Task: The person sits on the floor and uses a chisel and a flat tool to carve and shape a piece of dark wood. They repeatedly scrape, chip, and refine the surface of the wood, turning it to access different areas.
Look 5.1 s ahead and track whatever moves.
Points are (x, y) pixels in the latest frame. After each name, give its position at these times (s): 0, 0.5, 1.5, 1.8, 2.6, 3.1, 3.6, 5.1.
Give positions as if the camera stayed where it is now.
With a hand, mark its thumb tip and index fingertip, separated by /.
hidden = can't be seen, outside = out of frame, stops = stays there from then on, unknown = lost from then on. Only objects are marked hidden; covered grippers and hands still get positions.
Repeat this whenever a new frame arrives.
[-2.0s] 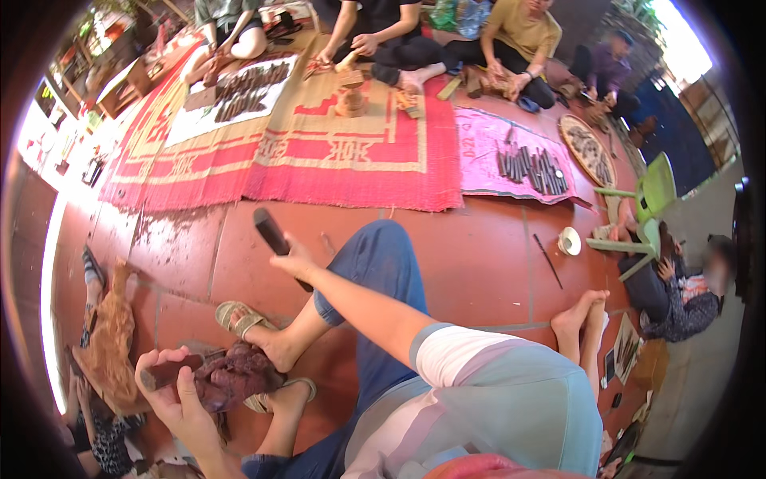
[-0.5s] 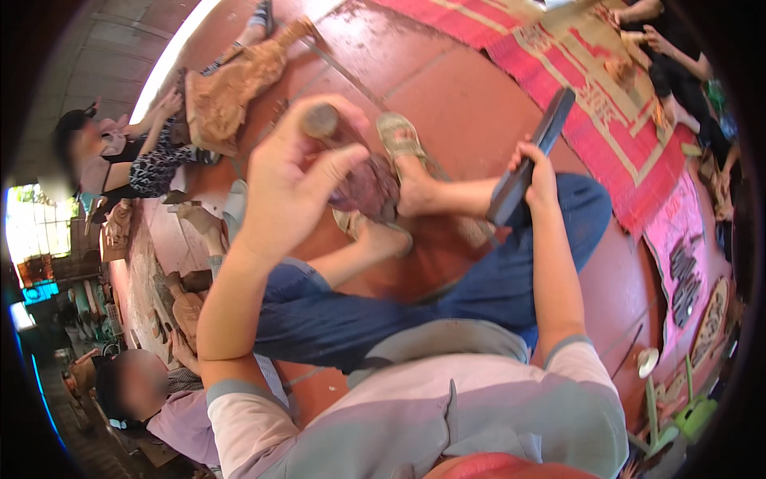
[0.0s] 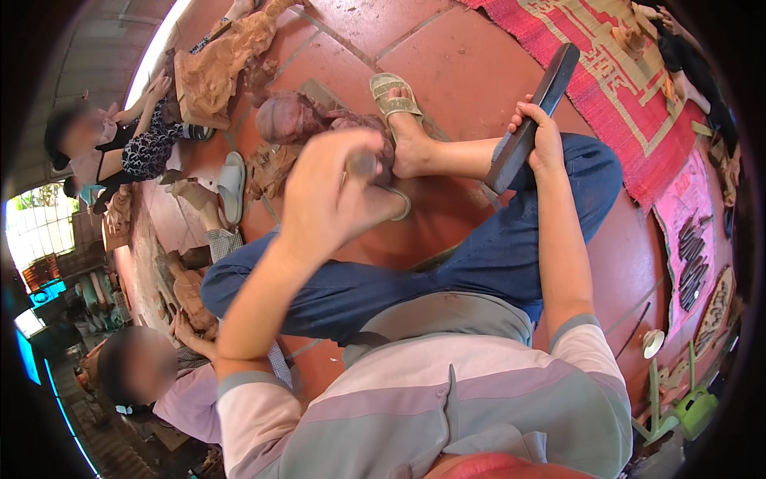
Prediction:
long flat dark wooden mallet: (534, 119) (549, 123) (482, 243) (475, 264) (479, 222) (485, 210) (474, 248) (478, 213)
chisel with brown wooden handle: (364, 170) (381, 208) (386, 206) (390, 209) (393, 198) (390, 204) (386, 209) (386, 193)
left hand: (367, 167)/(371, 140) (393, 215)/(391, 209) (393, 215)/(394, 208) (396, 216)/(398, 207) (403, 200)/(401, 189) (409, 212)/(407, 197) (397, 197)/(389, 200) (400, 190)/(390, 179)
right hand: (521, 104)/(526, 97) (513, 171)/(524, 137) (511, 225)/(488, 207) (501, 236)/(480, 218) (501, 202)/(481, 187) (513, 198)/(491, 177) (499, 215)/(475, 201) (507, 192)/(481, 173)

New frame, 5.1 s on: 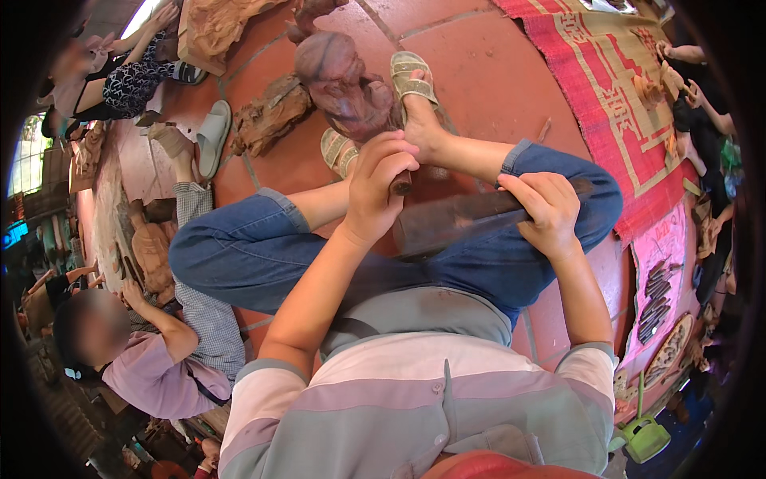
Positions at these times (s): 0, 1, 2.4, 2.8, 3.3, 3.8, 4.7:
long flat dark wooden mallet: (491, 214) (491, 223) (498, 211) (499, 220) (501, 224) (509, 198) (507, 207)
chisel with brown wooden handle: (400, 174) (407, 183) (394, 158) (402, 156) (405, 155) (405, 150) (394, 183)
left hand: (414, 173)/(411, 160) (409, 181)/(418, 170) (411, 198)/(416, 189) (418, 191)/(431, 178) (421, 186)/(428, 177) (416, 184)/(430, 171) (403, 180)/(407, 182)
right hand: (521, 200)/(505, 176) (522, 214)/(507, 189) (509, 198)/(500, 182) (518, 197)/(508, 182) (518, 202)/(508, 189) (533, 186)/(522, 166) (522, 184)/(516, 171)

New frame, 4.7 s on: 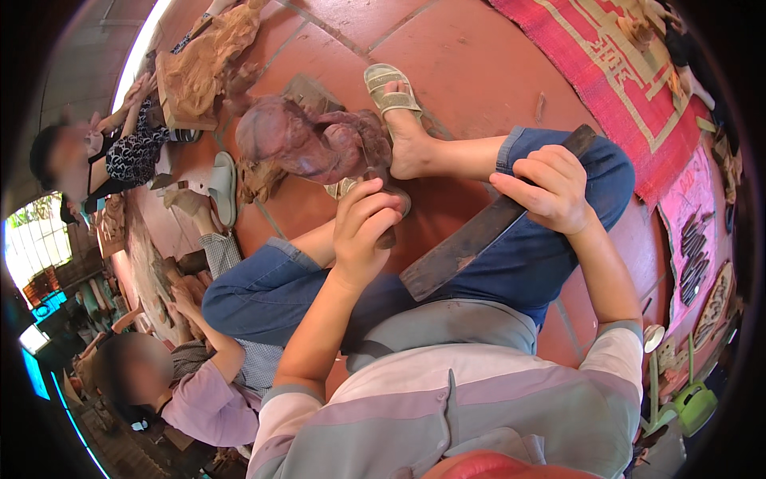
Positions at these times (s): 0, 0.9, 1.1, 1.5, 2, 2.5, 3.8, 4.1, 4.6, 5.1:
long flat dark wooden mallet: (498, 218) (532, 107) (538, 105) (535, 117) (521, 109) (507, 100) (483, 103) stops
chisel with brown wooden handle: (382, 216) (391, 190) (390, 182) (401, 195) (458, 246) (466, 259) (455, 223) (463, 247) (426, 249) (430, 245)
dark reddish carved wooden statue: (309, 144) (309, 144) (309, 144) (309, 144) (309, 144) (309, 144) (309, 144) (309, 144) (337, 123) (333, 131)
left hand: (392, 209)/(392, 214) (403, 196)/(395, 178) (404, 186)/(397, 170) (414, 203)/(404, 182) (469, 260)/(465, 233) (477, 270)/(478, 238) (461, 236)/(466, 201) (455, 267)/(467, 244) (284, 84)/(283, 60) (270, 85)/(286, 63)
right hand: (513, 187)/(499, 178) (551, 109)/(544, 81) (554, 110)/(551, 83) (550, 120)/(542, 93) (531, 112)/(519, 94) (511, 103)/(500, 95) (441, 236)/(418, 180) (430, 256)/(422, 225) (427, 250)/(420, 241) (429, 241)/(425, 230)

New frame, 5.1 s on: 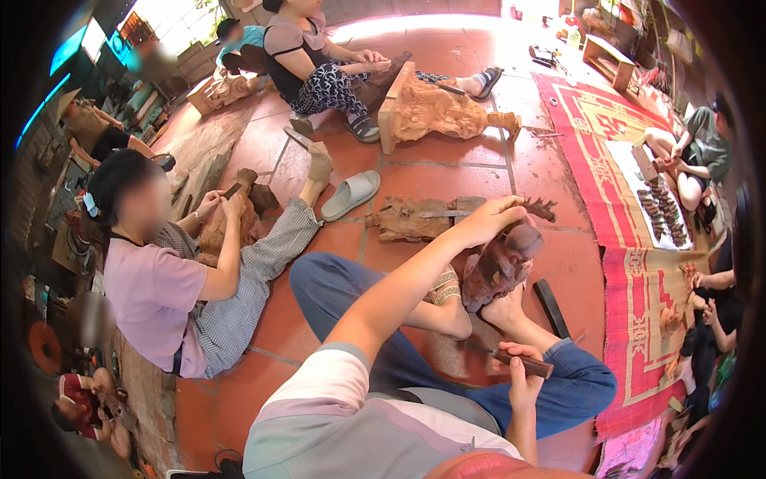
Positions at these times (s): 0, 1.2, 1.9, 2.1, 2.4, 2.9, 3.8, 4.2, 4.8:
chisel with brown wooden handle: (511, 359) (519, 361) (557, 360) (557, 357) (549, 352) (540, 328) (532, 293) (510, 285) (504, 290)
dark reddish carved wooden statue: (500, 257) (498, 258) (494, 238) (487, 235) (463, 229) (439, 227) (454, 207) (436, 211) (434, 213)
left hand: (526, 211)/(532, 206) (495, 221)/(504, 217) (522, 202)/(531, 146) (510, 186)/(515, 132) (469, 166)/(470, 117) (431, 166)/(430, 125) (470, 121)/(472, 103) (438, 123)/(440, 104) (434, 123)/(438, 106)
right hand: (514, 357)/(514, 350) (521, 359)/(523, 355) (549, 365)/(557, 359) (549, 363)/(557, 355) (543, 357)/(554, 346) (532, 335)/(542, 325) (531, 293)/(536, 287) (509, 284)/(513, 284) (498, 290)/(501, 283)

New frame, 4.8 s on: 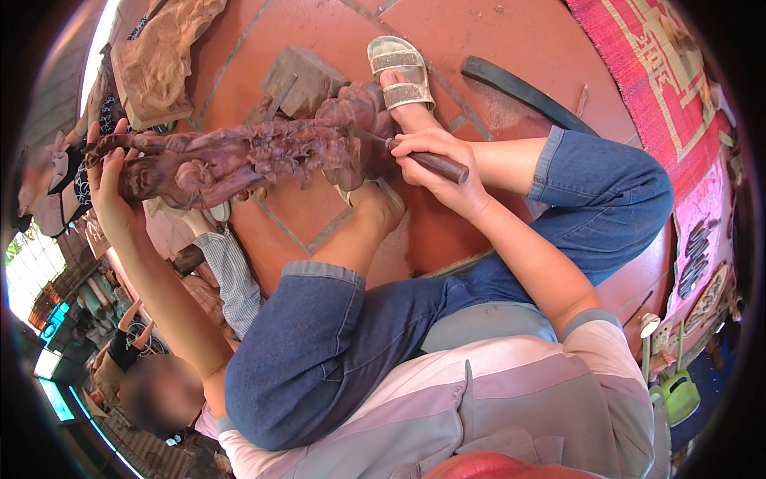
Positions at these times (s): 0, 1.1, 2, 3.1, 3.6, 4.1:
chisel with brown wooden handle: (413, 154) (404, 144) (404, 116) (414, 108) (434, 123) (402, 145)
dark reddish carved wooden statue: (249, 157) (251, 162) (256, 166) (245, 176) (258, 161) (254, 171)
left hand: (116, 151)/(104, 124) (122, 169)/(104, 142) (124, 180)/(105, 151) (139, 172)/(115, 147) (126, 173)/(120, 148) (118, 180)/(117, 153)
right hand: (406, 162)/(400, 152) (399, 153)/(394, 146) (389, 132)/(385, 127) (411, 111)/(409, 99) (429, 129)/(433, 102) (404, 155)/(392, 144)

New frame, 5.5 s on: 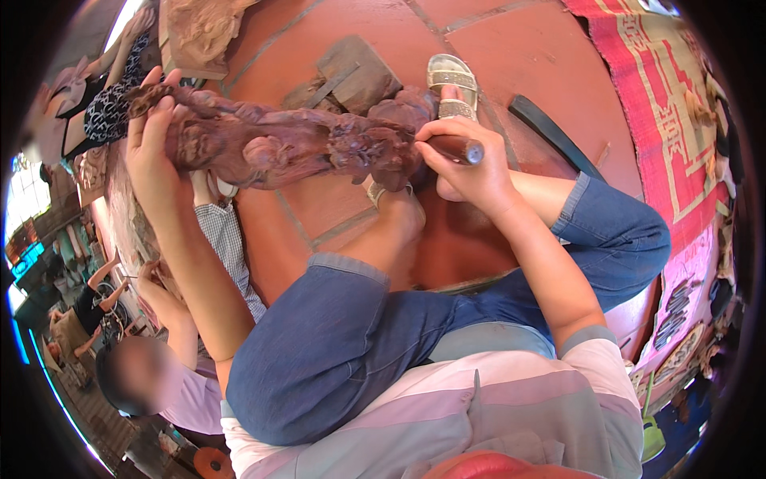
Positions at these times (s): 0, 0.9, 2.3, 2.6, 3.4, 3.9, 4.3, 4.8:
chisel with brown wooden handle: (440, 145) (454, 141) (456, 159) (456, 161) (459, 163) (464, 164) (458, 165) (452, 155)
dark reddish carved wooden statue: (302, 144) (281, 141) (284, 148) (284, 148) (286, 147) (293, 143) (300, 146) (304, 145)
left hand: (164, 102)/(162, 75) (194, 91)/(179, 64) (188, 99)/(176, 71) (188, 99)/(175, 71) (187, 99)/(176, 71) (186, 94)/(174, 68) (166, 110)/(161, 80) (165, 107)/(163, 78)
right hand: (427, 148)/(427, 138) (450, 150)/(435, 139) (439, 165)/(443, 162) (440, 168)/(444, 163) (442, 171)/(446, 165) (447, 173)/(449, 167) (449, 184)/(453, 175) (452, 167)/(447, 164)

